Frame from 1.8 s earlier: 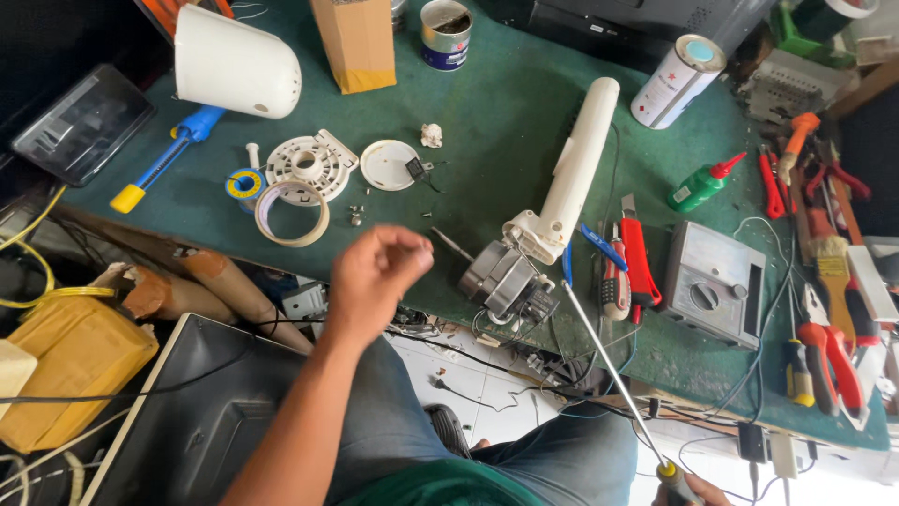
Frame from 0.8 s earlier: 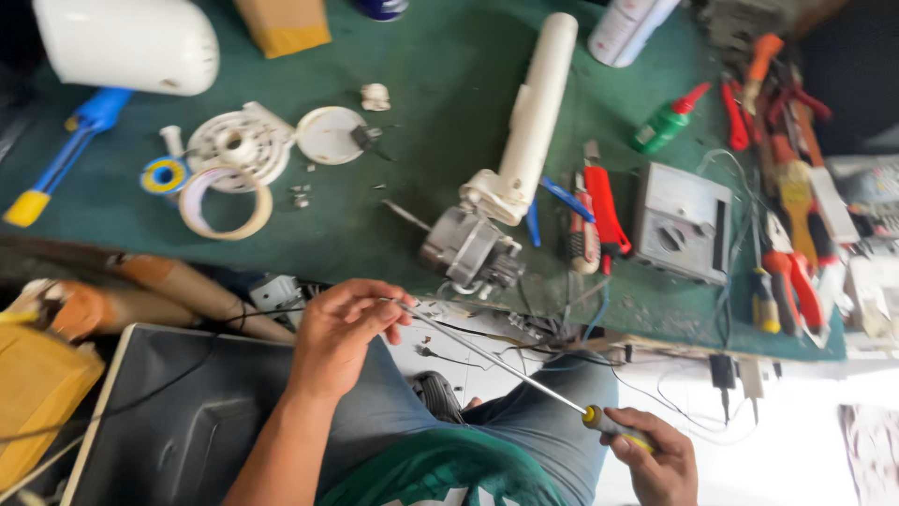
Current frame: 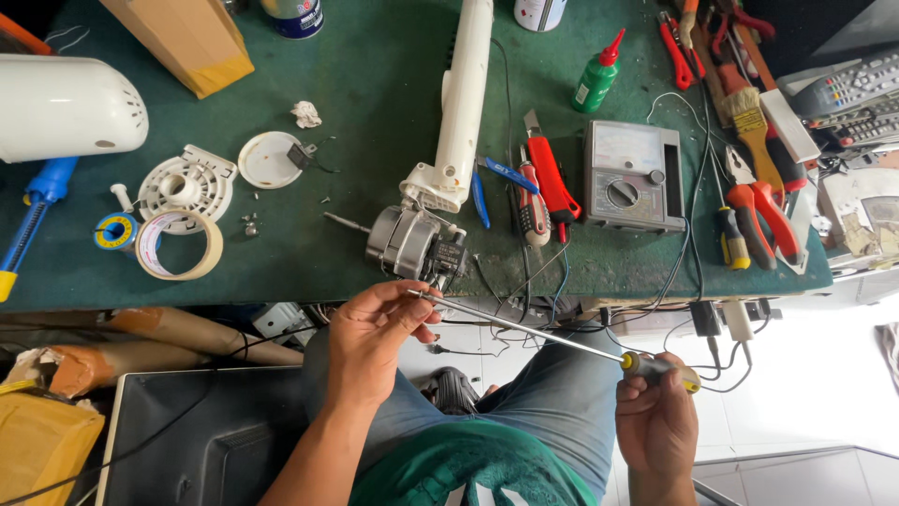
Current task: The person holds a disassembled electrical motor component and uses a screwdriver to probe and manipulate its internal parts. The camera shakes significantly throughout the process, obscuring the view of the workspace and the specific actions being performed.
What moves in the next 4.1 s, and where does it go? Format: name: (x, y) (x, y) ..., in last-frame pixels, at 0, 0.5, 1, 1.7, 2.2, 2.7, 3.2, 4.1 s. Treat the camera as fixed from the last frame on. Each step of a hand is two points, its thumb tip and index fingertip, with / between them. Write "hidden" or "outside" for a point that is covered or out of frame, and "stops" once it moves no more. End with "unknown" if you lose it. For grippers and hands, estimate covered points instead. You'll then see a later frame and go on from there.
long screwdriver with yellow and black handle: (569, 343) (592, 372) (631, 375) (649, 369) (664, 370) (642, 350) (643, 356) (666, 339)
left hand: (426, 307)/(428, 290) (452, 342)/(457, 329) (348, 285)/(353, 273) (456, 261)/(464, 224) (410, 251)/(396, 209) (297, 232)/(294, 216) (340, 252)/(319, 221) (407, 266)/(350, 216)
right hand: (674, 375)/(664, 359) (627, 385)/(632, 382) (654, 389)/(659, 385) (671, 385)/(677, 378) (683, 384)/(689, 377) (662, 364)/(672, 360) (661, 369)/(670, 366) (713, 359)/(718, 364)

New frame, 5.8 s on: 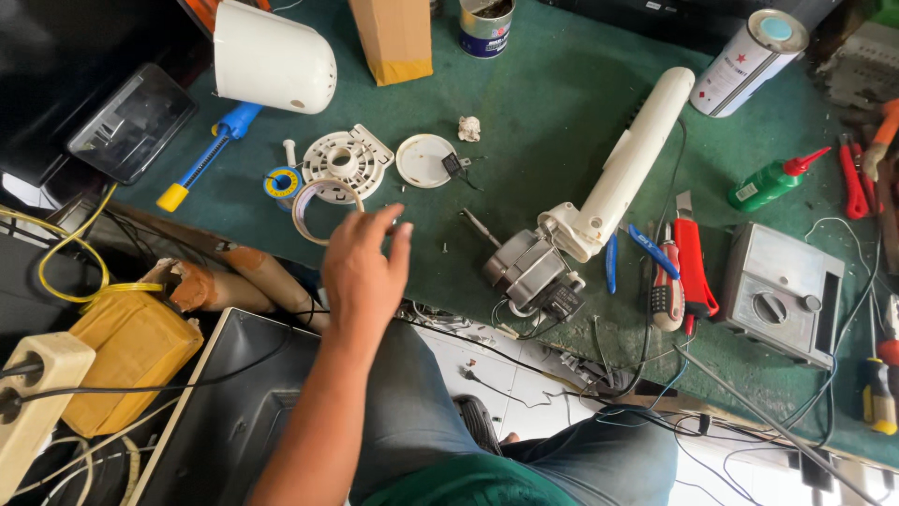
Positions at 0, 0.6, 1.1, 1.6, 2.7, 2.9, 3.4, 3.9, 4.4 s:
long screwdriver with yellow and black handle: hidden hidden (796, 480) outside outside outside outside (761, 482) outside
metal fan motor with white plastic neck: (532, 274) (532, 274) (532, 274) (532, 280) (515, 273) (514, 275) (524, 286) stops
left hand: (417, 230)/(405, 209) (396, 237)/(392, 230) (431, 206)/(423, 183) (534, 320)/(507, 251) (514, 309)/(486, 247) (513, 313)/(485, 248) (519, 321)/(491, 257) (425, 250)/(429, 244) (448, 258)/(447, 252)

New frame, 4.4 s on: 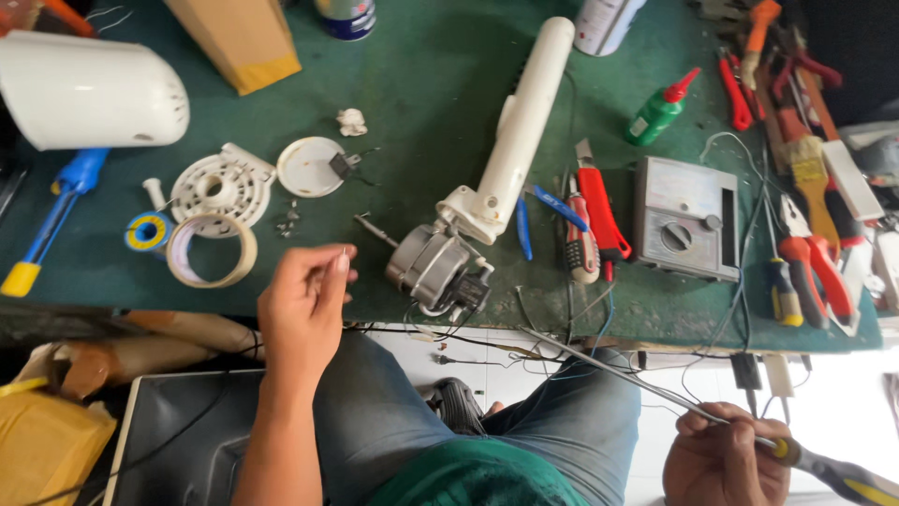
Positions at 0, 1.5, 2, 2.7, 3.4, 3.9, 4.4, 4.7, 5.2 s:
long screwdriver with yellow and black handle: (716, 419) (766, 439) (748, 411) (809, 277) (818, 242) (869, 222) outside (864, 168) (840, 139)
metal fan motor with white plastic neck: (437, 271) (407, 248) (406, 246) (403, 244) (401, 234) (404, 227) (392, 215) stops
left hand: (345, 265)/(343, 258) (386, 280)/(366, 234) (383, 276)/(367, 229) (379, 272)/(365, 229) (378, 259)/(366, 221) (381, 253)/(367, 218) (369, 229)/(369, 212) (367, 227)/(366, 210) (371, 229)/(363, 208)
right hand: (740, 425)/(753, 426) (754, 435)/(774, 432) (692, 388)/(717, 389) (736, 271)/(737, 265) (869, 285)/(813, 138) outside/(807, 211) outside outside outside/(876, 77)

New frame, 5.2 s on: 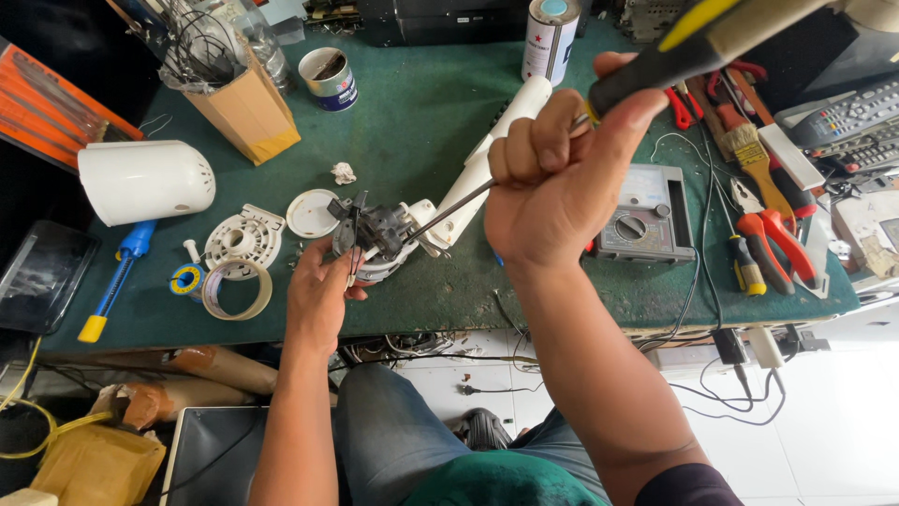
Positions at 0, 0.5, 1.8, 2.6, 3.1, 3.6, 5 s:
long screwdriver with yellow and black handle: (587, 112) (527, 84) (496, 60) (488, 31) (486, 42) (472, 30) (487, 30)
metal fan motor with white plastic neck: (374, 239) (375, 237) (360, 238) (361, 234) (357, 234) (355, 232) (352, 228)
left hand: (352, 252)/(348, 238) (353, 256)/(348, 240) (343, 245)/(337, 239) (340, 239)/(331, 206) (399, 256)/(322, 206) (398, 244)/(322, 208) (388, 232)/(314, 211)
right hand: (652, 108)/(596, 71) (602, 49)/(522, 42) (460, 92)/(469, 51) (442, 89)/(454, 28) (438, 89)/(446, 38) (422, 89)/(430, 41) (433, 79)/(445, 25)

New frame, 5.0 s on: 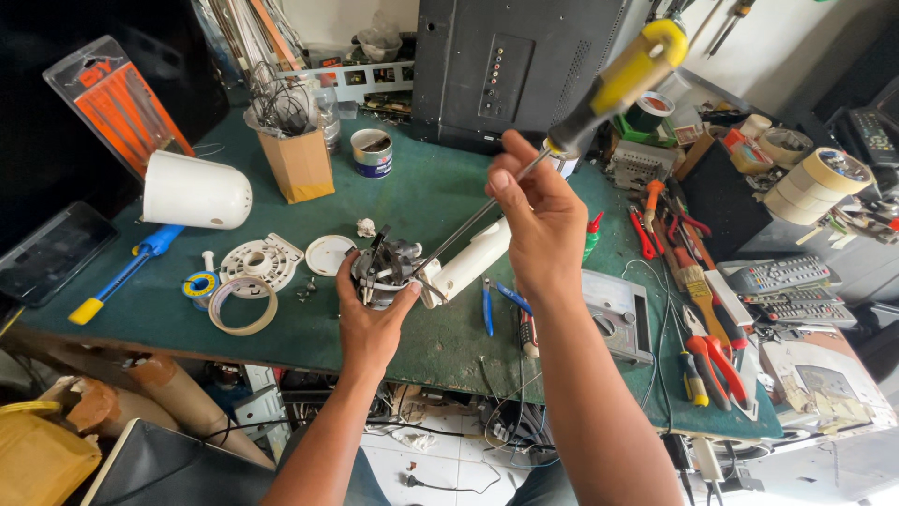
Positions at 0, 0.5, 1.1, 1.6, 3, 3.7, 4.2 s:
right hand: (498, 175)/(514, 144) (497, 171)/(513, 138) (498, 171)/(511, 139) (502, 168)/(517, 135) (517, 170)/(527, 142) (527, 174)/(539, 146) (526, 175)/(539, 146)

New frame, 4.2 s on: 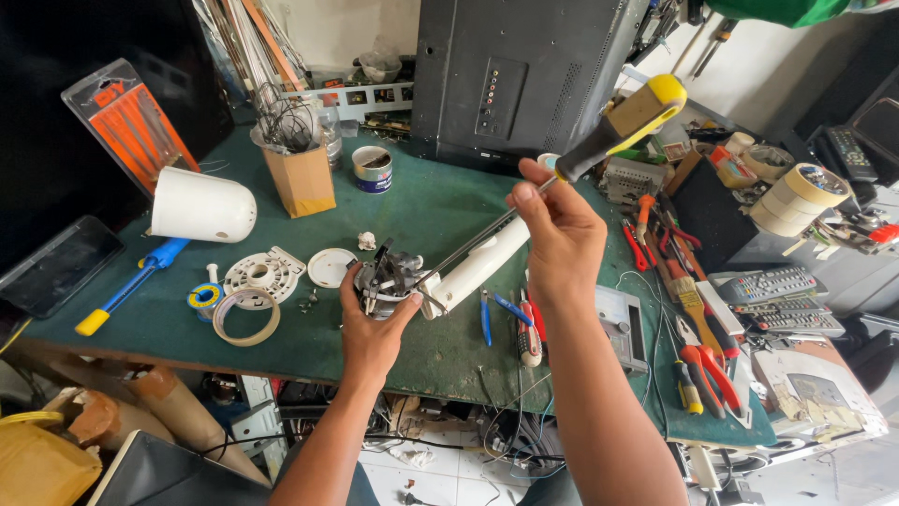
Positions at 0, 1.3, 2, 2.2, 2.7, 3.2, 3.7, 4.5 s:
long screwdriver with yellow and black handle: (548, 183) (546, 178) (555, 190) (553, 189) (555, 190) (598, 199) (681, 284) (668, 306)
metal fan motor with white plastic neck: (388, 282) (389, 284) (390, 286) (389, 284) (388, 284) (389, 287) (416, 327) (391, 328)
left hand: (421, 297)/(359, 266) (422, 295)/(361, 265) (422, 295)/(361, 265) (423, 295)/(362, 266) (421, 294)/(361, 264) (424, 294)/(363, 263) (437, 357)/(388, 298) (410, 351)/(368, 302)
right hand: (521, 190)/(533, 164) (531, 189)/(536, 170) (526, 194)/(536, 173) (531, 196)/(538, 172) (533, 196)/(541, 171) (584, 206)/(595, 180) (683, 282)/(692, 267) (686, 306)/(687, 292)

